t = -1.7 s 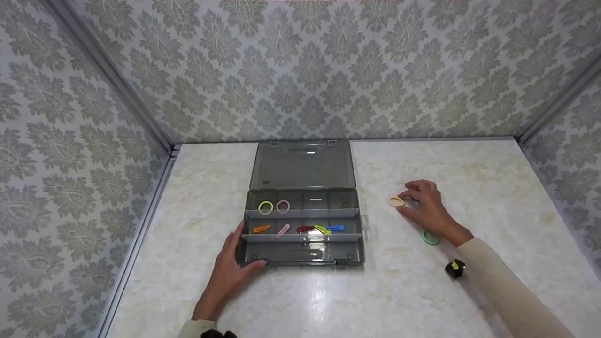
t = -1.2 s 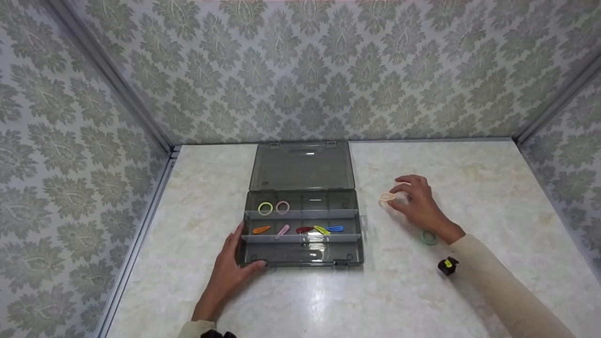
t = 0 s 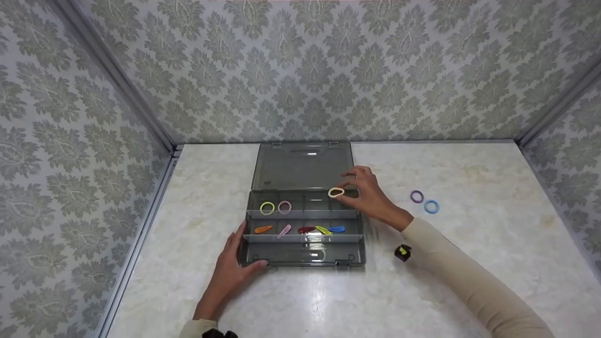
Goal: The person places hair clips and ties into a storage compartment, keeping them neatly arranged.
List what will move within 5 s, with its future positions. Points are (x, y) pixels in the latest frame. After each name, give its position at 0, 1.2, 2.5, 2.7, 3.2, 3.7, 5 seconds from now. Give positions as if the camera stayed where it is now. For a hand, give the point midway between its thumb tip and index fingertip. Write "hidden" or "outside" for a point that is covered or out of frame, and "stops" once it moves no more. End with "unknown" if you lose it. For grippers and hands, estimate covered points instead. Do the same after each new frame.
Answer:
peach hair tie: (336, 192) (305, 202) (300, 209) stops
right hand: (332, 193) (301, 202) (318, 197) (326, 196) (350, 191) (384, 188) (410, 194)

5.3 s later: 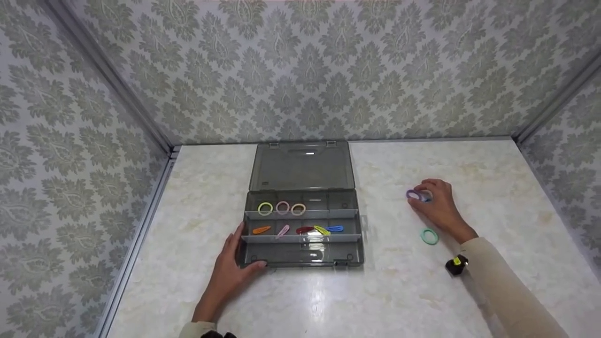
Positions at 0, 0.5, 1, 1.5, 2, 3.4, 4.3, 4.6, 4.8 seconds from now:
purple hair tie: (413, 194) (400, 188) (375, 189) (351, 190) (332, 195) (314, 204) stops
right hand: (407, 194) (392, 187) (367, 188) (343, 189) (325, 195) (309, 203) (341, 185) (363, 179) (376, 182)

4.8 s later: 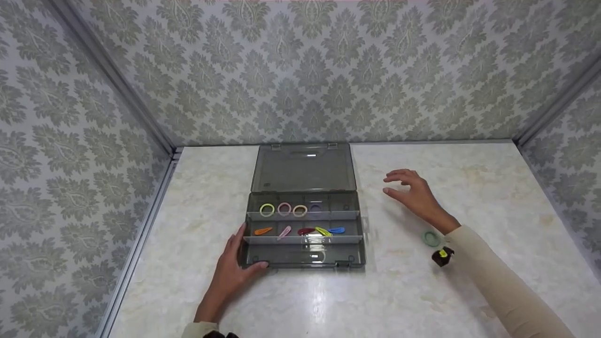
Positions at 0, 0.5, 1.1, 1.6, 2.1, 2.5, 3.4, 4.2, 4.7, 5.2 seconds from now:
blue hair tie: (431, 206) (431, 206) (431, 206) (431, 207) (431, 207) (431, 207) (418, 205) (378, 196) (352, 196) (335, 200)
right hand: (378, 184) (408, 195) (425, 203) (424, 206) (424, 208) (424, 208) (412, 205) (373, 196) (348, 198) (332, 199)

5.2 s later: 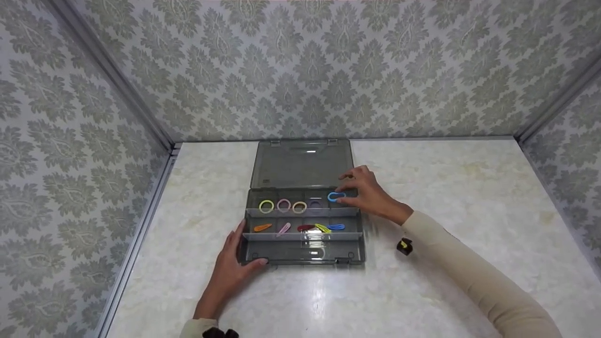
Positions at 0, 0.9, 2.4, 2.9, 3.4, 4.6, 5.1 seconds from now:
blue hair tie: (335, 196) (329, 207) stops
green hair tie: hidden hidden hidden (431, 234) (429, 234) (391, 196) (371, 192)
right hand: (331, 196) (325, 201) (401, 217) (422, 231) (424, 235) (386, 196) (365, 193)

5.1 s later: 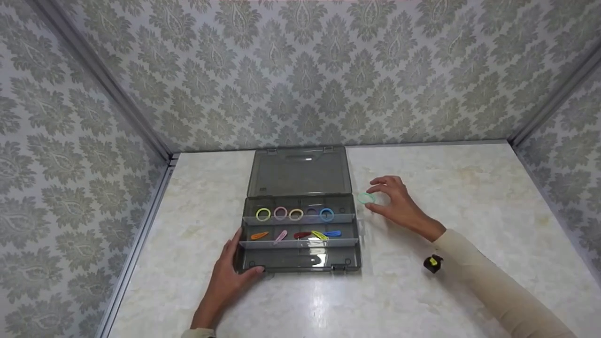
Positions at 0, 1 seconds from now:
green hair tie: (366, 198) (344, 203)
right hand: (360, 199) (339, 203)

